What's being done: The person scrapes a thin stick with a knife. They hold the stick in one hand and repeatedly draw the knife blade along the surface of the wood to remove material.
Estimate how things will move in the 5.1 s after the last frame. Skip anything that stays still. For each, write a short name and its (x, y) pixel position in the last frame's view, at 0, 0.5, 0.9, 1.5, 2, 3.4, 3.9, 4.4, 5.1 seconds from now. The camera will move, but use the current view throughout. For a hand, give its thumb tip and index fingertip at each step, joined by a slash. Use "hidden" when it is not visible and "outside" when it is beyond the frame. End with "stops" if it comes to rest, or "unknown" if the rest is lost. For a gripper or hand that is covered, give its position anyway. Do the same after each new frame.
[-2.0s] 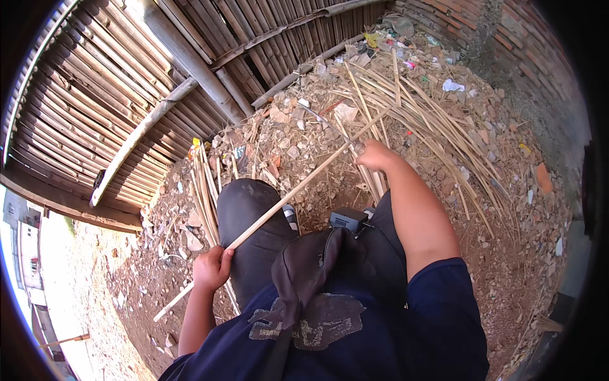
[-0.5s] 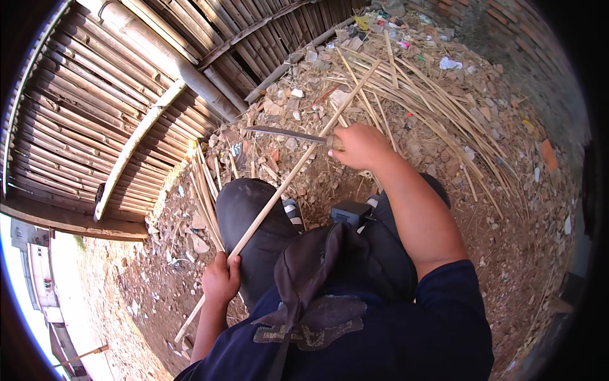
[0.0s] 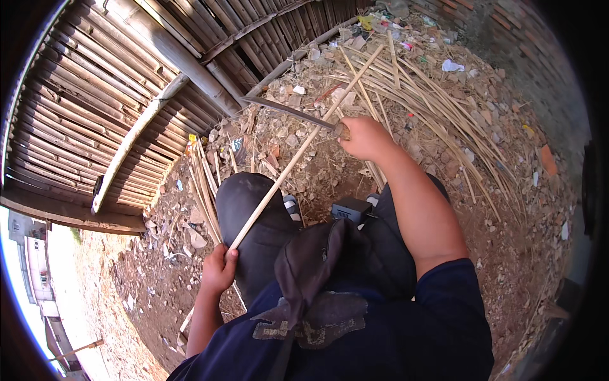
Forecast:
long knife with wooden handle: (304, 116) (303, 118) (311, 116) (286, 147) (287, 155) (292, 135) (295, 133) (296, 130) (332, 117)
right hand: (339, 144)/(343, 132) (337, 146)/(335, 128) (342, 144)/(342, 135) (332, 162)/(326, 150) (334, 165)/(329, 153) (332, 157)/(331, 145) (338, 154)/(335, 144) (342, 152)/(338, 144) (357, 147)/(356, 138)

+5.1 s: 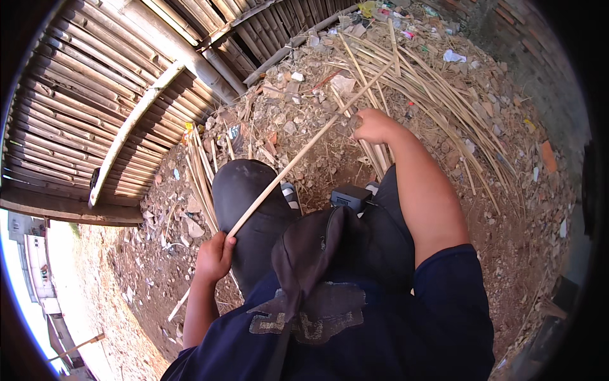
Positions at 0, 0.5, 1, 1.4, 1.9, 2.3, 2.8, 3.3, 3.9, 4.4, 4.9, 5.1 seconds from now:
thin bamboo stick: (279, 177) (279, 177) (278, 176) (278, 176) (277, 173) (278, 172) (275, 171) (274, 173) (267, 168) stops
long knife with wooden handle: (330, 103) (325, 97) (306, 115) (318, 105) (322, 101) (309, 119) (326, 93) (309, 102) (286, 114) (291, 115) (336, 62) (346, 56)
right hand: (356, 134)/(355, 124) (360, 129)/(358, 118) (348, 140)/(344, 127) (349, 135)/(349, 125) (354, 132)/(350, 124) (340, 145)/(343, 131) (351, 127)/(349, 117) (345, 131)/(345, 120) (338, 132)/(335, 119) (343, 131)/(340, 122) (348, 107)/(351, 101) (344, 102)/(348, 101)

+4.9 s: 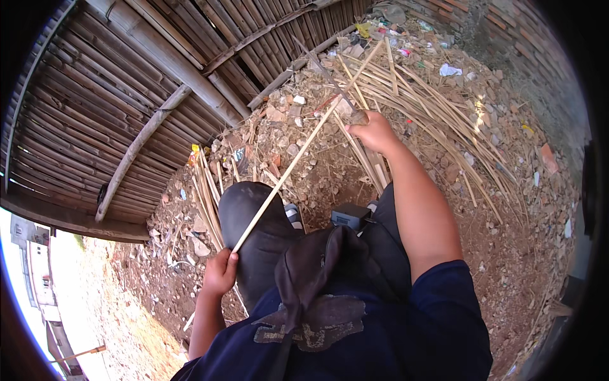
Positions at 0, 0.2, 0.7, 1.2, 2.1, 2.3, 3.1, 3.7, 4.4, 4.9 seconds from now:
thin bamboo stick: (277, 188) (275, 187) (290, 194) (295, 182) (268, 198) (267, 201) stops
long knife with wooden handle: (335, 86) (343, 81) (353, 77) (350, 74) (302, 144) (295, 152) (287, 154) (312, 117) (291, 148) (306, 133)
left hand: (235, 253)/(229, 264) (235, 257)/(228, 266) (238, 263)/(223, 259) (252, 241)/(244, 235) (238, 247)/(231, 256) (238, 246)/(231, 256) (232, 251)/(229, 262) stops
right hand: (347, 129)/(350, 123) (342, 125)/(346, 124) (344, 118)/(343, 117) (342, 121)/(339, 119) (337, 163)/(336, 146) (335, 166)/(333, 148) (333, 168)/(330, 153) (343, 148)/(340, 136) (337, 163)/(331, 150) (340, 158)/(337, 146)

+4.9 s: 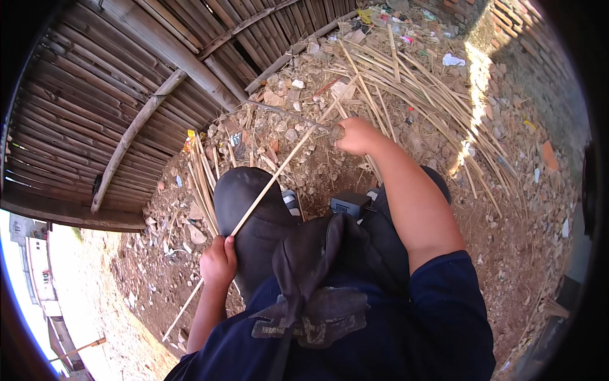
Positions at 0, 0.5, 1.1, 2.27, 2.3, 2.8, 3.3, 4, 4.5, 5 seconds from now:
long knife with wooden handle: (304, 118) (295, 121) (322, 101) (294, 119) (290, 127) (295, 117) (293, 118) (333, 83) (342, 69) (326, 86)
right hand: (340, 144)/(337, 132) (341, 143)/(336, 133) (351, 135)/(347, 129) (341, 139)/(338, 130) (338, 142)/(335, 133) (343, 137)/(341, 127) (346, 134)/(341, 122) (361, 120)/(360, 109) (364, 113)/(363, 105) (357, 124)/(353, 115)

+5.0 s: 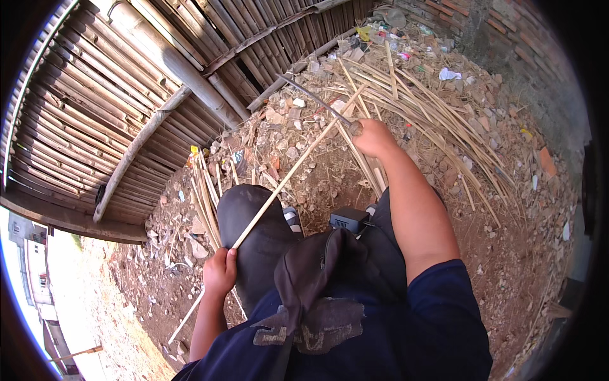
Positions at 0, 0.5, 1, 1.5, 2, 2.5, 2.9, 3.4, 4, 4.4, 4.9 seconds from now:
long knife with wooden handle: (326, 106) (338, 102) (338, 99) (321, 117) (315, 128) (317, 123) (315, 124) (314, 124) (314, 127) (312, 127) (316, 124)
right hand: (356, 143)/(353, 134) (362, 141)/(361, 133) (363, 138)/(362, 127) (355, 146)/(354, 135) (353, 151)/(352, 142) (351, 150)/(352, 140) stops

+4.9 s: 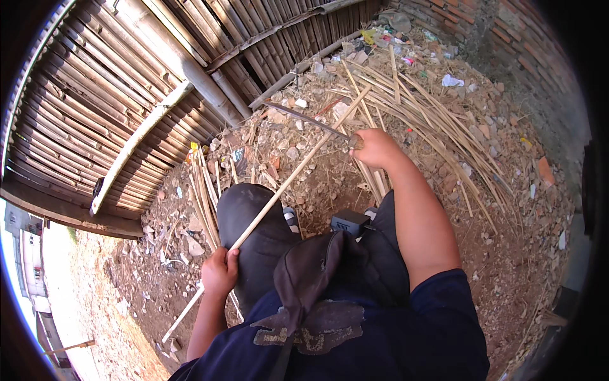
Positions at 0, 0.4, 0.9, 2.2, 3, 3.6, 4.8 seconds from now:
thin bamboo stick: (267, 207) (269, 204) (262, 194) (265, 214) (262, 214) (268, 214) (269, 207)
long knife with wooden handle: (322, 125) (320, 127) (340, 87) (324, 123) (312, 134) (292, 162) (295, 159)
right hand: (353, 155)/(355, 142) (348, 157)/(353, 138) (355, 135)/(363, 125) (344, 156)/(345, 148) (340, 161)/(339, 149) (334, 175)/(332, 166) (340, 166)/(339, 159)

